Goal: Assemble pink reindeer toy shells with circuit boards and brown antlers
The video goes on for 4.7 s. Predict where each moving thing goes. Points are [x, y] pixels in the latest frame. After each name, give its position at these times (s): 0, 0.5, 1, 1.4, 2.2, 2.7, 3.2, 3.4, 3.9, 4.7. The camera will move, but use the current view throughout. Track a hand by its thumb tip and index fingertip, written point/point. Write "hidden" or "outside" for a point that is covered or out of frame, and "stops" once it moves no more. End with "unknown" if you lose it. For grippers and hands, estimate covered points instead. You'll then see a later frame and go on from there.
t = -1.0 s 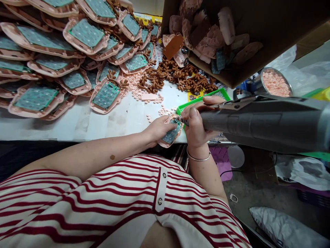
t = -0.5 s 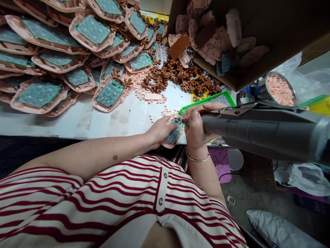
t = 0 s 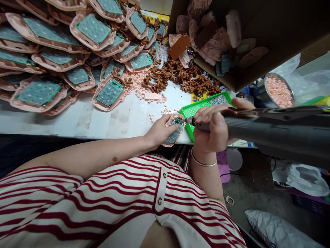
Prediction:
pink toy shell with circuit board: [173, 131] [173, 121] [169, 134] [168, 136] [168, 135] [168, 136] [170, 139] [170, 137] stops
grey electric screwdriver: [260, 131] [274, 116] [270, 131] [266, 146] [259, 140] [259, 117] [246, 95] [277, 97] [273, 92] [283, 105]
left hand: [182, 125]/[181, 119] [178, 124]/[178, 114] [175, 130]/[177, 122] [176, 131]/[178, 124] [175, 130]/[177, 123] [178, 131]/[177, 125] [182, 132]/[178, 127] [181, 131]/[178, 126] [179, 130]/[179, 125] [177, 130]/[178, 124]
right hand: [211, 112]/[224, 94] [292, 136]/[258, 99] unknown

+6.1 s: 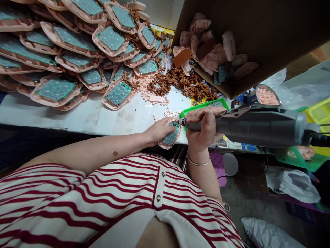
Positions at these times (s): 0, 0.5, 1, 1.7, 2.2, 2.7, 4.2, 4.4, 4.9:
pink toy shell with circuit board: [171, 134] [170, 135] [171, 134] [170, 135] [172, 137] [178, 141] [172, 145] [174, 144] [164, 138]
grey electric screwdriver: [245, 127] [244, 128] [251, 125] [252, 125] [271, 135] [279, 145] [286, 158] [285, 153] [275, 117]
left hand: [178, 129]/[178, 124] [178, 128]/[179, 126] [180, 129]/[178, 125] [179, 129]/[180, 125] [178, 139]/[181, 132] [179, 146]/[188, 136] [175, 147]/[185, 141] [174, 147]/[181, 144] [175, 136]/[175, 133]
right hand: [208, 113]/[205, 112] [209, 115]/[207, 114] [220, 114]/[217, 107] [220, 112]/[216, 107] [249, 121]/[239, 112] [259, 135]/[245, 125] [250, 147]/[239, 136] [288, 159]/[239, 128] [299, 127]/[260, 110]

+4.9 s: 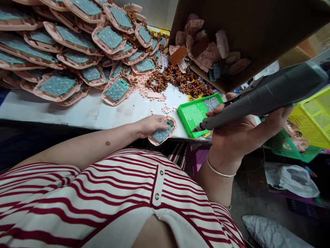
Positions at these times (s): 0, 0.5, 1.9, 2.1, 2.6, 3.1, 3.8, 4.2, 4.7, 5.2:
pink toy shell with circuit board: [162, 131] [162, 130] [163, 130] [163, 130] [163, 130] [163, 131] [163, 131] [162, 131] [168, 142] [170, 120]
grey electric screwdriver: [260, 99] [249, 119] [234, 111] [233, 110] [233, 111] [232, 110] [228, 111] [232, 110] [270, 135] [247, 118]
left hand: [172, 129]/[172, 126] [172, 127]/[172, 125] [174, 121]/[171, 124] [174, 121]/[172, 124] [172, 123]/[172, 125] [172, 124]/[172, 125] [172, 123]/[172, 125] [173, 123]/[172, 124] [172, 145]/[178, 141] [177, 123]/[176, 118]
right hand: [280, 106]/[247, 94] [220, 110]/[211, 101] [210, 107]/[204, 99] [205, 107]/[201, 99] [198, 109]/[196, 103] [199, 106]/[196, 100] [196, 109]/[194, 102] [201, 106]/[198, 101] [243, 125]/[237, 119] [217, 112]/[212, 106]

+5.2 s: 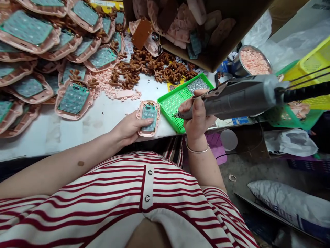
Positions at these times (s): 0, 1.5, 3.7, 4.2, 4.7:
pink toy shell with circuit board: [148, 118] [146, 115] [122, 99] [99, 86] [91, 80]
grey electric screwdriver: [235, 99] [210, 133] hidden [205, 63] [205, 63]
left hand: [157, 121]/[157, 114] [155, 115]/[155, 110] [127, 101]/[129, 95] [104, 89]/[105, 79] [97, 83]/[97, 68]
right hand: [195, 99]/[190, 91] [176, 130]/[172, 114] unknown

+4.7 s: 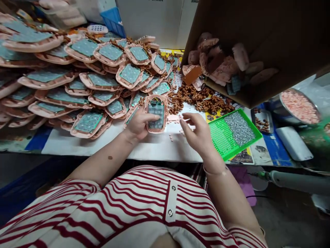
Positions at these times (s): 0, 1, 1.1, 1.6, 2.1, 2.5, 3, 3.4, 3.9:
pink toy shell with circuit board: [156, 114] [158, 123] [161, 127] [159, 127] [161, 133] [161, 135] [161, 135] [161, 135] [162, 141]
brown plastic antler: hidden [179, 119] [178, 121] [176, 125] [187, 119] [173, 119] [172, 115] [171, 116] [171, 125]
brown plastic antler: hidden hidden hidden hidden hidden hidden [179, 123] [177, 125] [179, 132]
left hand: [161, 118]/[160, 105] [163, 128]/[167, 115] [165, 132]/[171, 118] [164, 129]/[169, 122] [166, 136]/[171, 128] [167, 138]/[172, 128] [167, 138]/[173, 128] [167, 138]/[173, 128] [166, 146]/[172, 139]
right hand: [178, 114]/[177, 109] [180, 120]/[182, 116] [179, 123]/[179, 118] [179, 130]/[175, 123] [189, 121]/[191, 118] [177, 124]/[180, 119] [179, 125]/[180, 122] [178, 125]/[182, 123] [176, 122]/[177, 118]

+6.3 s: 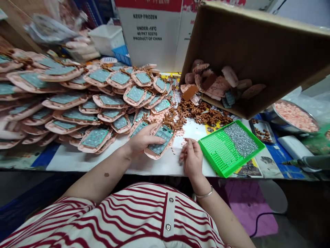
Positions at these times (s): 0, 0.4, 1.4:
pink toy shell with circuit board: [160, 141] [152, 82] [154, 80]
brown plastic antler: [169, 121] [157, 64] [150, 67]
brown plastic antler: [177, 126] [161, 73] [160, 71]
left hand: [167, 139]/[168, 129] [159, 84]/[151, 69] [178, 139]/[182, 135]
right hand: [189, 139]/[185, 139] [180, 143]/[179, 142] [180, 114]/[178, 113]

